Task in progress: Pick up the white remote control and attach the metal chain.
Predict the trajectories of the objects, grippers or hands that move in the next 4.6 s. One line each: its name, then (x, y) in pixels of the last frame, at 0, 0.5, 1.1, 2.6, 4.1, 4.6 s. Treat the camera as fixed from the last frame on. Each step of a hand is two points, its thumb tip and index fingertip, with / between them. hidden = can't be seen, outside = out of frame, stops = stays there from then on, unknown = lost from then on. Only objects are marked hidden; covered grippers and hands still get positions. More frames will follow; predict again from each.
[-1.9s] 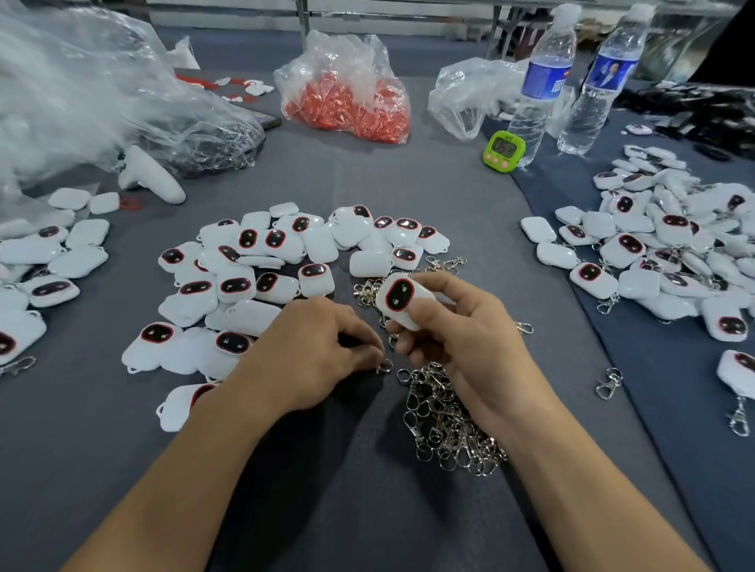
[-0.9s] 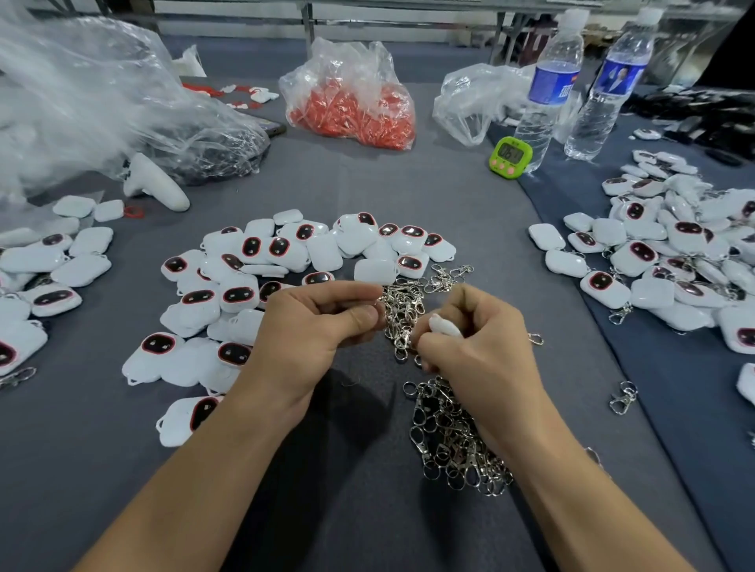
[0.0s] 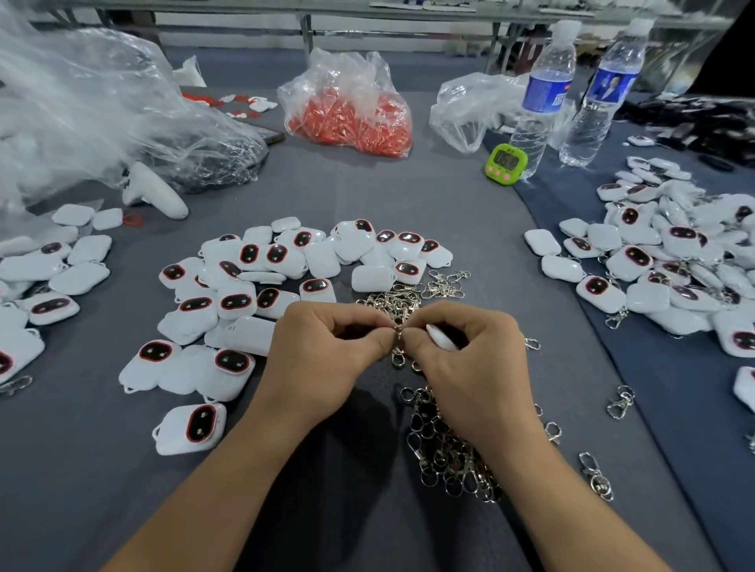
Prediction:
white remote control: (440, 337) (444, 338) (389, 380) (410, 335) (417, 325) (421, 327)
metal keychain clasp: (399, 348) (400, 351) hidden (383, 341) (387, 336) (381, 356)
left hand: (391, 333)/(398, 327) (389, 354)/(398, 345) (304, 293)/(303, 299) (386, 356)/(388, 349) (370, 330)/(389, 313) (402, 335)/(402, 334)
right hand: (403, 332)/(402, 337) (402, 337)/(397, 336) (394, 385)/(329, 353) (408, 330)/(422, 316) (420, 321)/(431, 311) (421, 320)/(432, 311)

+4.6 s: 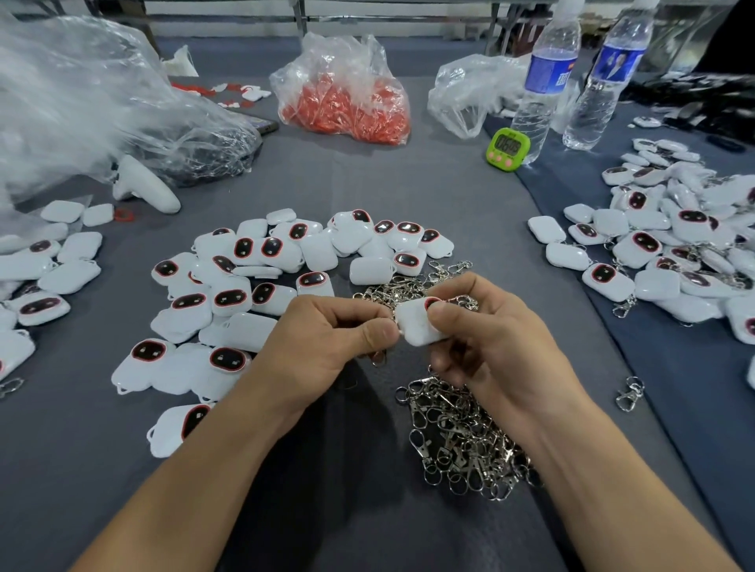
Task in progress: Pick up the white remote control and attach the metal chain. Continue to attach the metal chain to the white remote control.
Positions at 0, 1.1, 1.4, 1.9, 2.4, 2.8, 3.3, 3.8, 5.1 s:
white remote control: (421, 321) (410, 331) (417, 320) (419, 324) (429, 309) (423, 321) (421, 320) (652, 264) (652, 264)
white remote control: (314, 284) (314, 284) (314, 284) (314, 284) (314, 284) (314, 284) (314, 284) (322, 289) (414, 305)
metal keychain clasp: (380, 351) (383, 352) (385, 335) (394, 328) (403, 321) (397, 321) (390, 322) hidden hidden
left hand: (402, 329)/(402, 329) (392, 346)/(374, 362) (404, 336)/(397, 351) (396, 344)/(390, 355) (410, 323)/(423, 352) (409, 343)/(390, 366) (386, 328)/(375, 348) (332, 305)/(316, 262) (389, 291)/(399, 289)
right hand: (422, 313)/(432, 304) (412, 323)/(421, 312) (422, 311)/(428, 302) (411, 320)/(426, 309) (434, 305)/(436, 292) (418, 322)/(421, 308) (426, 329)/(422, 314) (475, 299)/(472, 280) (391, 312)/(392, 290)

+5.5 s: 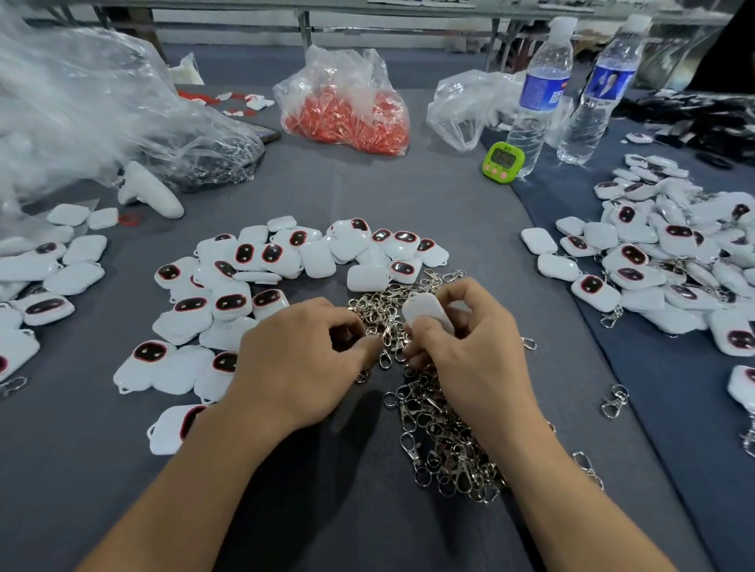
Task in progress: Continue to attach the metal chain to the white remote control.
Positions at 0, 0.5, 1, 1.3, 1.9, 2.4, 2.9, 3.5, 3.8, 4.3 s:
white remote control: (426, 314) (420, 318) (407, 316) (418, 311) (440, 319) (460, 312) (448, 319) (364, 374) (409, 335) (418, 340)
metal keychain clasp: hidden hidden (385, 345) (385, 347) (386, 347) (405, 338) (393, 336) (382, 333) (376, 331) (383, 347)
left hand: (382, 336)/(364, 327) (384, 341)/(365, 335) (381, 331)/(383, 332) (377, 316)/(376, 315) (385, 311)/(388, 301) (405, 335)/(412, 308) (386, 321)/(395, 312) (298, 278)/(301, 278) (371, 338)/(371, 332) (380, 337)/(388, 329)
right hand: (420, 320)/(427, 316) (410, 322)/(398, 314) (403, 326)/(387, 318) (407, 322)/(404, 322) (391, 334)/(397, 327) (406, 323)/(414, 312) (396, 328)/(400, 320) (384, 391)/(328, 372) (396, 341)/(369, 317) (388, 339)/(386, 333)

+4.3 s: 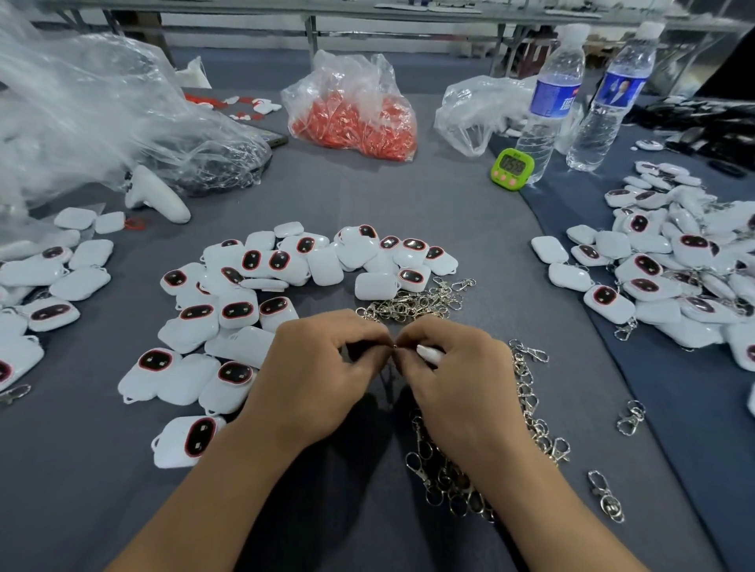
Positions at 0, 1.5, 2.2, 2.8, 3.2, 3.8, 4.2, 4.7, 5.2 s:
white remote control: (431, 355) (417, 333) (417, 343) (417, 343) (414, 348) (412, 348) (411, 354) stops
metal keychain clasp: (392, 359) hidden (387, 369) (389, 367) (386, 364) (383, 359) (385, 368) (387, 372) (390, 375)
left hand: (389, 349)/(397, 341) (388, 366)/(378, 356) (383, 374)/(391, 359) (390, 371)/(394, 360) (393, 381)/(393, 367) (383, 381)/(390, 372) (384, 378)/(393, 369) (390, 385)/(405, 360) (387, 383)/(402, 364)
right hand: (397, 351)/(395, 344) (407, 337)/(413, 316) (419, 345)/(412, 329) (420, 344)/(410, 329) (413, 352)/(404, 331) (413, 350)/(403, 334) (411, 354)/(399, 342) (417, 355)/(401, 343) (417, 357)/(408, 347)

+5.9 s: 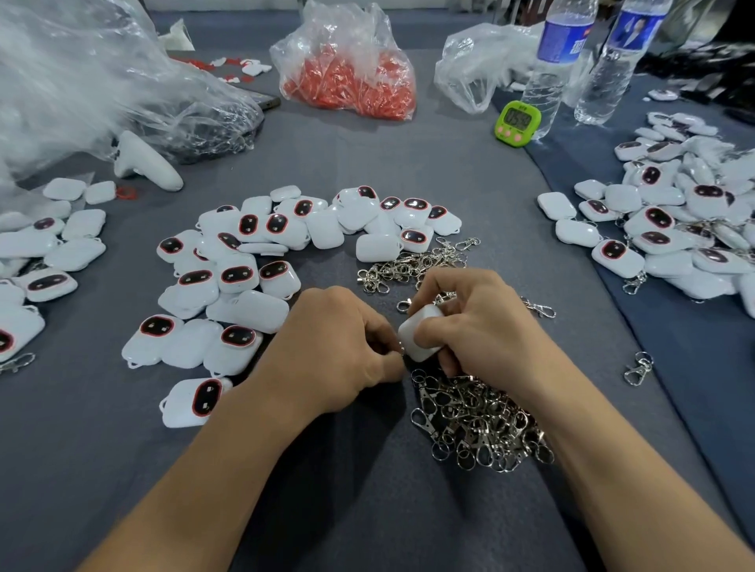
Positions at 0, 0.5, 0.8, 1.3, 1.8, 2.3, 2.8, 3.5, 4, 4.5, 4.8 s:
white remote control: (421, 333) (428, 315) (429, 320) (432, 326) (445, 300) (455, 297) (441, 291) (440, 275) (430, 284) (440, 284) (444, 283)
metal keychain clasp: (401, 349) hidden hidden hidden (407, 320) (414, 312) (407, 318) (416, 307) (408, 306) (400, 305) (410, 309)
left hand: (406, 364)/(410, 345) (409, 358)/(402, 349) (412, 359)/(402, 356) (403, 353)/(395, 348) (401, 326)/(415, 288) (419, 317)/(418, 314) (412, 318)/(417, 306) (415, 296)/(422, 288) (396, 318)/(392, 327) (403, 306)/(401, 314) (409, 307)/(412, 308)
right hand: (422, 339)/(413, 320) (427, 323)/(415, 303) (425, 328)/(409, 310) (425, 333)/(415, 317) (434, 308)/(429, 290) (438, 305)/(432, 289) (432, 302)/(427, 289) (437, 288)/(433, 269) (419, 296)/(416, 290) (424, 296)/(424, 285) (431, 294)/(428, 277)

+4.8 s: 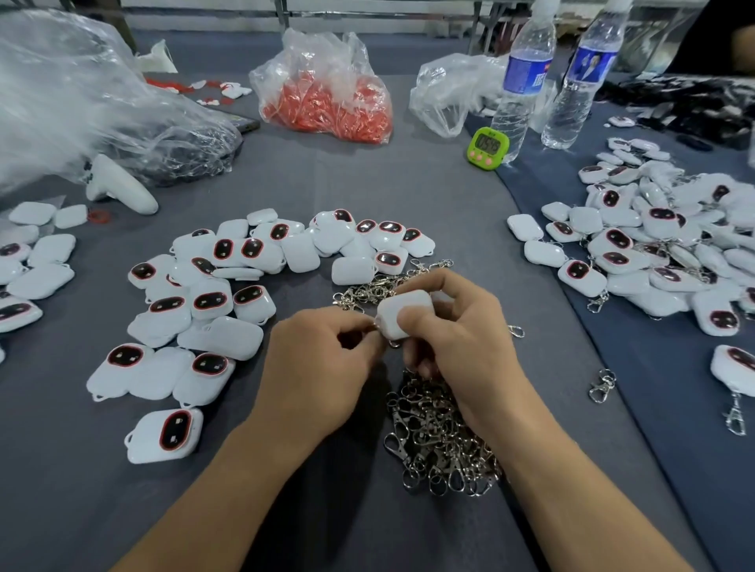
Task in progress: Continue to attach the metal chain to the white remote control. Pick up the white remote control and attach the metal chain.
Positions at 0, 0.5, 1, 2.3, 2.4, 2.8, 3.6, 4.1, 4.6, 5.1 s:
white remote control: (405, 315) (411, 323) (594, 236) stops
white remote control: (333, 237) (333, 237) (333, 237) (422, 292) (428, 288) (417, 298) (433, 295) (416, 312) (431, 310) (436, 311)
metal keychain clasp: hidden hidden hidden hidden (409, 335) (391, 334) (392, 332) (381, 332) (393, 329) (397, 326)
left hand: (383, 330)/(386, 331) (374, 334)/(380, 327) (358, 308)/(353, 246) (409, 334)/(401, 305) (417, 367)/(408, 329) (376, 349)/(401, 315) (382, 331)/(384, 325) (384, 322)/(382, 272) (391, 319)/(393, 307) (390, 317)/(396, 300)
right hand: (403, 317)/(400, 301) (400, 339)/(386, 320) (401, 308)/(410, 265) (425, 288)/(420, 276) (431, 283)/(423, 278) (422, 293)/(414, 286) (417, 314)/(431, 305) (379, 325)/(387, 320) (393, 311)/(393, 314) (402, 314)/(398, 315)

